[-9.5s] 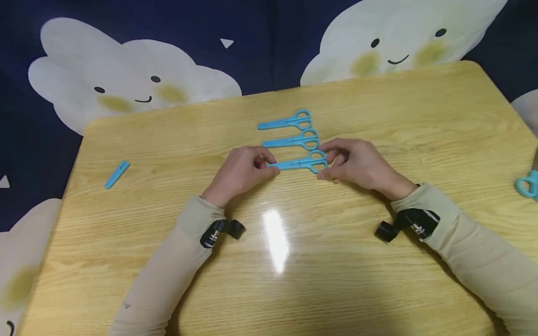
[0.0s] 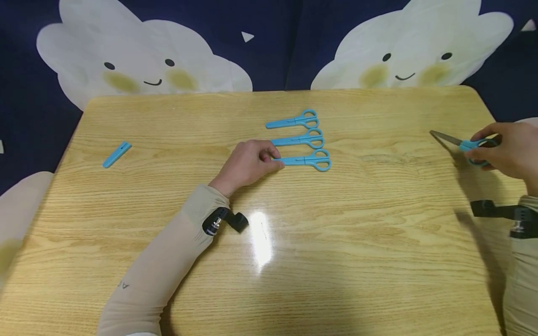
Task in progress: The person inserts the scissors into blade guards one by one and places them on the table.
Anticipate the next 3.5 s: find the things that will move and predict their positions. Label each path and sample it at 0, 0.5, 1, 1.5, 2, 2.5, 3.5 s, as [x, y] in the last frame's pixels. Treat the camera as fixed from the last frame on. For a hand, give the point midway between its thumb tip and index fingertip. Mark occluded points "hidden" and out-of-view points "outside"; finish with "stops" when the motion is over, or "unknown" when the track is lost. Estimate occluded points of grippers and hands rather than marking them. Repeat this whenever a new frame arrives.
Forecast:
blue-handled scissors: [465, 146] [447, 137] [425, 133] [398, 132] [375, 138] [358, 147] [338, 168]
right hand: [476, 145] [460, 135] [436, 132] [408, 134] [386, 139] [370, 147] [348, 164]

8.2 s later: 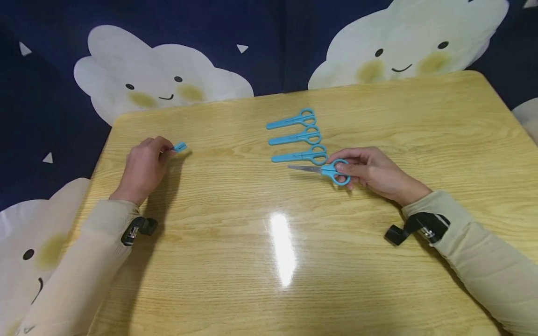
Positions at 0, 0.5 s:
blue plastic blade guard: [177, 148] [203, 151]
left hand: [175, 150] [200, 152]

